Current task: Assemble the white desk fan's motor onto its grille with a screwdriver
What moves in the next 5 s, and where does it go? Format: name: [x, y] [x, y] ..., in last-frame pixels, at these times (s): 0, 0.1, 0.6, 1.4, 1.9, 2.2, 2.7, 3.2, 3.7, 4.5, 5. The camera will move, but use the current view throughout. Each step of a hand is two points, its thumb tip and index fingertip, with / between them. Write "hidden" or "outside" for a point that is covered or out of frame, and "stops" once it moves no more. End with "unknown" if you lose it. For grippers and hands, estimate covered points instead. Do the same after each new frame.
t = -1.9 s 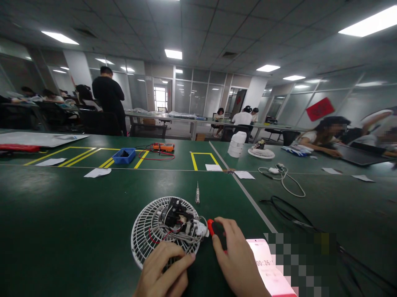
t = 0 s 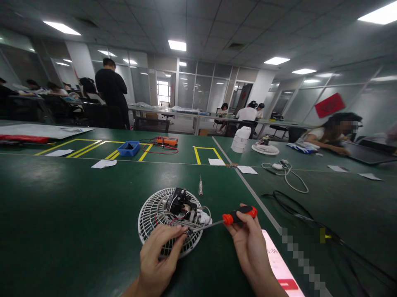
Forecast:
left hand: [180, 235]/[182, 228] [181, 235]/[181, 228] [179, 234]/[179, 224] [179, 232]/[182, 225] [179, 232]/[182, 224] [179, 232]/[181, 225] [181, 235]/[182, 230] [183, 237]/[184, 234] [180, 235]/[179, 228] [178, 236]/[176, 227] [179, 237]/[170, 227]
right hand: [237, 209]/[244, 206] [238, 209]/[245, 206] [236, 208]/[244, 208] [234, 207]/[240, 209] [233, 207]/[239, 211] [232, 208]/[238, 211] [233, 207]/[238, 211] [233, 208]/[238, 211] [232, 208]/[238, 208] [228, 209]/[233, 210] [233, 211]/[237, 212]

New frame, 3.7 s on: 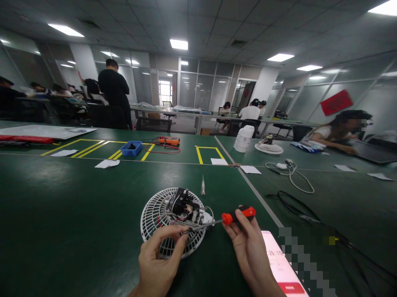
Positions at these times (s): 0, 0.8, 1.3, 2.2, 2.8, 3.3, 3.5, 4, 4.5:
white fan grille with motor: [174, 220] [174, 220] [174, 220] [166, 228] stops
left hand: [183, 235]/[182, 229] [181, 237]/[179, 227] [182, 237]/[172, 228] [171, 215]/[164, 199] [171, 216]/[165, 200] [171, 216]/[165, 200] [173, 216]/[165, 200] [173, 216]/[164, 201] [178, 217]/[164, 201]
right hand: [235, 209]/[241, 209] [231, 210]/[236, 210] [236, 212]/[240, 212] [234, 213]/[243, 216] [233, 214]/[242, 217] [233, 214]/[243, 217] [234, 213]/[244, 216] [232, 213]/[242, 216] [235, 213]/[241, 214]

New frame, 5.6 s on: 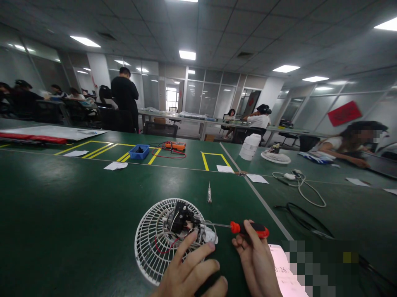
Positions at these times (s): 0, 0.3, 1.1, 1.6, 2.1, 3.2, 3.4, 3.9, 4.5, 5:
left hand: [210, 273]/[223, 279] [187, 228]/[180, 208] [186, 223]/[174, 200] [187, 222]/[175, 202] [185, 222]/[175, 202] [183, 219]/[171, 201] [183, 219]/[171, 202] [185, 221]/[171, 202] [185, 224]/[173, 202] [187, 222]/[173, 203]
right hand: [242, 221]/[249, 224] [244, 224]/[251, 226] [244, 228]/[248, 226] [244, 225]/[245, 223] [242, 224]/[242, 220] [239, 220]/[239, 229] [243, 226]/[241, 226] [237, 221]/[243, 243] [236, 223]/[236, 234] [234, 223]/[235, 231]

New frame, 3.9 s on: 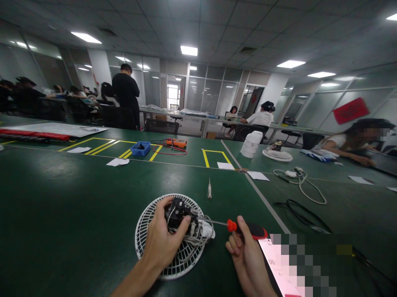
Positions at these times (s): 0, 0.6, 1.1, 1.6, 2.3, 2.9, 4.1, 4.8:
right hand: [236, 216]/[242, 238] [235, 217]/[235, 229] [233, 218]/[234, 225] [233, 218]/[233, 218] [235, 221]/[237, 216] [237, 216]/[238, 213] [242, 215]/[242, 212] [242, 216]/[242, 212]

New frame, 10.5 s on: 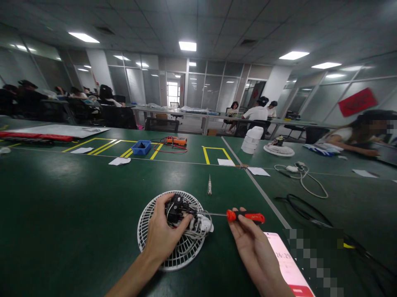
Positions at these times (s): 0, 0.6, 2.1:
red and black screwdriver: [233, 215] [232, 215] [233, 238]
right hand: [239, 213]/[246, 210] [240, 215]/[244, 210] [230, 215]/[227, 211]

